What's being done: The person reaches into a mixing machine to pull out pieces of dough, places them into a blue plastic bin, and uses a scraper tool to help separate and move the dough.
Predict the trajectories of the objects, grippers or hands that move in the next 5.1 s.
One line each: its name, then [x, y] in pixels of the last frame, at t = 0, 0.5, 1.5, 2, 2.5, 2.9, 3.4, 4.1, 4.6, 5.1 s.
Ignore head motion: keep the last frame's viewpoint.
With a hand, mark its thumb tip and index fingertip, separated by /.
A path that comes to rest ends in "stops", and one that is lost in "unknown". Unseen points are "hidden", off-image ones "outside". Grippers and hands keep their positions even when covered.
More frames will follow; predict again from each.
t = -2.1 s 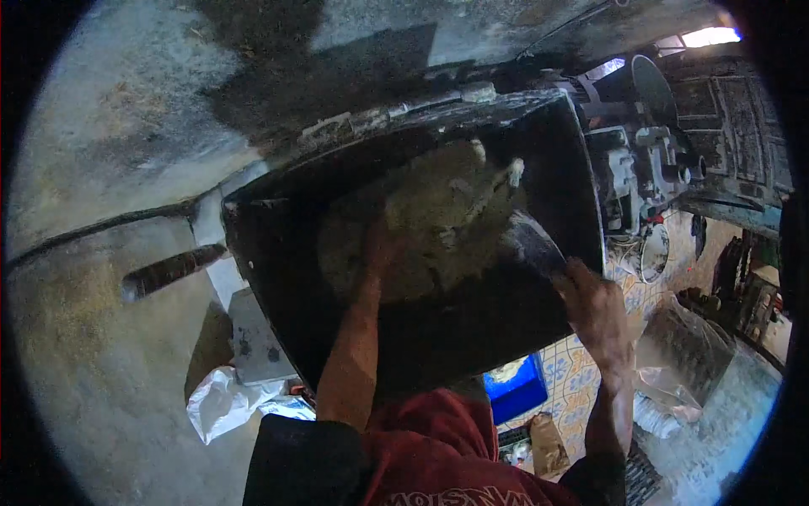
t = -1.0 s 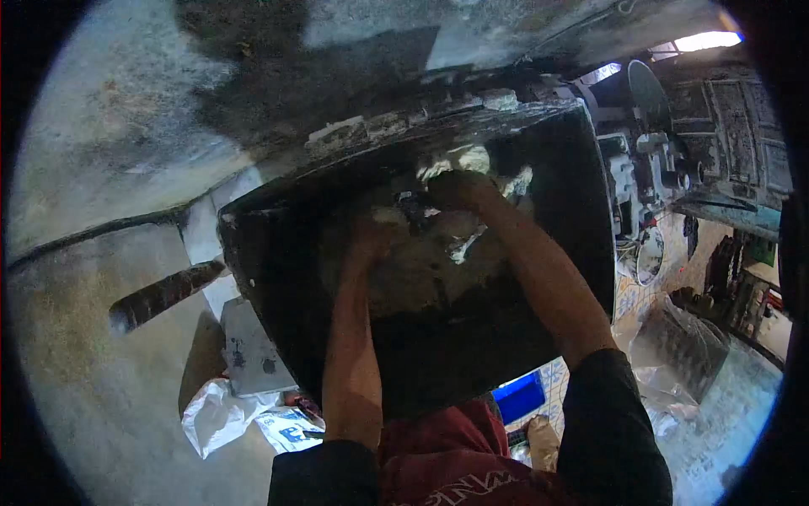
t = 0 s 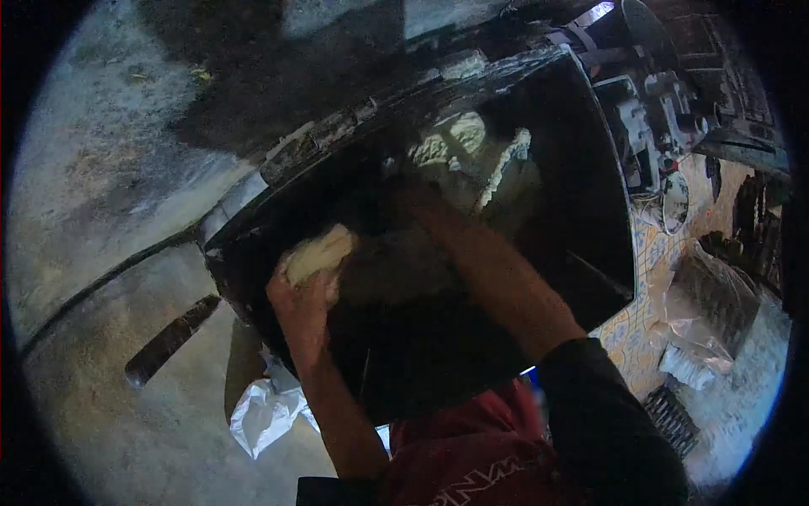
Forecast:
metal scraper with wooden handle: hidden hidden [563, 397] [496, 385] [507, 349] [498, 343] stops
piece of pale dough: [316, 257] [217, 325] [614, 383] [523, 320] [539, 323] [535, 324] [527, 322] stops
left hand: [320, 274]/[309, 251] [200, 387]/[159, 359] [627, 432]/[644, 398] [531, 333]/[548, 322] [536, 349]/[557, 338] [533, 353]/[551, 338] [540, 342]/[548, 321] [579, 307]/[565, 303] [584, 317]/[563, 310] [580, 313]/[562, 319]
right hand: [382, 214]/[385, 207] [417, 218]/[415, 206] [564, 408]/[561, 409] [500, 388]/[499, 389] [511, 356]/[507, 357] [534, 340]/[526, 333] [539, 340]/[536, 341] [540, 348]/[539, 353] [551, 344]/[555, 341] [566, 333]/[569, 332]

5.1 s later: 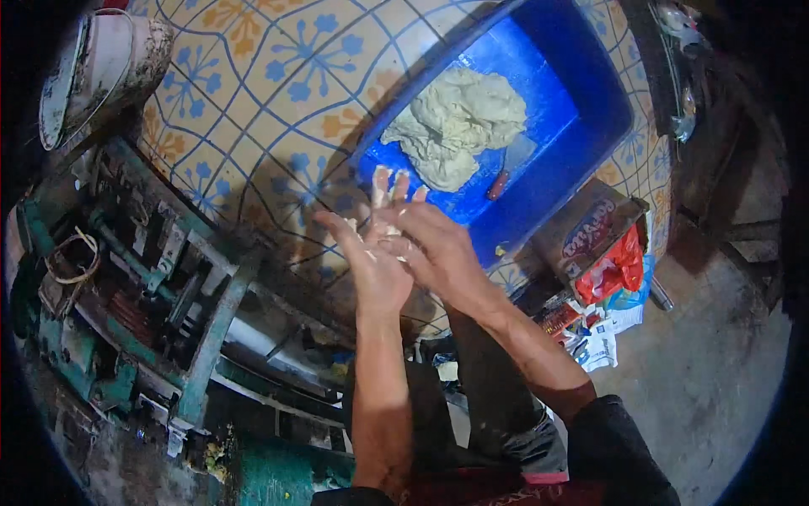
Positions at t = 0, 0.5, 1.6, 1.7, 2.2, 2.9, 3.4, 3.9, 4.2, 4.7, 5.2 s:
left hand: [312, 222]/[386, 176] [312, 207]/[315, 191] [369, 318]/[364, 302] [359, 337]/[360, 318] [362, 486]/[295, 483] [417, 497]/[370, 475] [392, 426]/[389, 418] [366, 345]/[360, 336] [357, 443]/[351, 422] outside outside
right hand: [398, 239]/[397, 215] [514, 115]/[511, 106] [502, 108]/[495, 75] [485, 139]/[468, 117] [341, 494]/[346, 472] outside [458, 215]/[465, 202] [466, 128]/[455, 106] [369, 435]/[333, 431] outside [301, 475]/[293, 470]

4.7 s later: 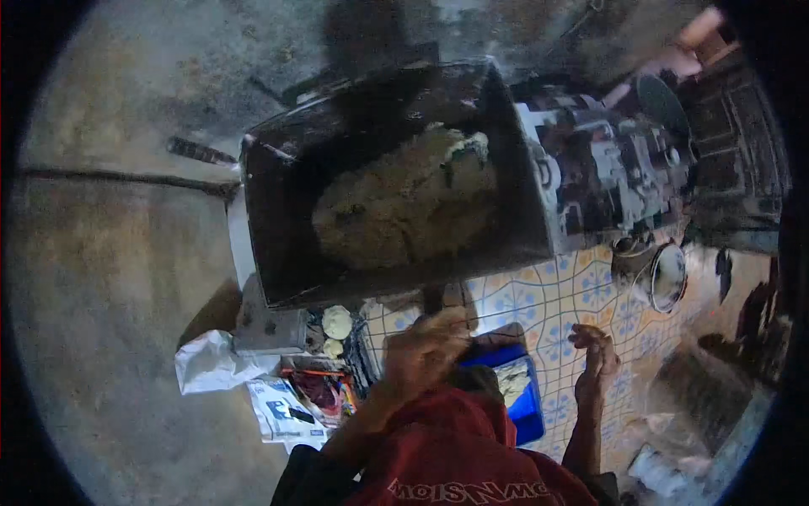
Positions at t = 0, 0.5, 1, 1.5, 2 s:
left hand: [452, 344]/[457, 328] [330, 265]/[314, 248] [319, 269]/[312, 261] [507, 305]/[503, 297] [568, 342]/[551, 334]
right hand: [584, 340]/[577, 331] [370, 191]/[372, 179] [421, 119]/[432, 117] [651, 260]/[650, 253] [624, 261]/[617, 254]

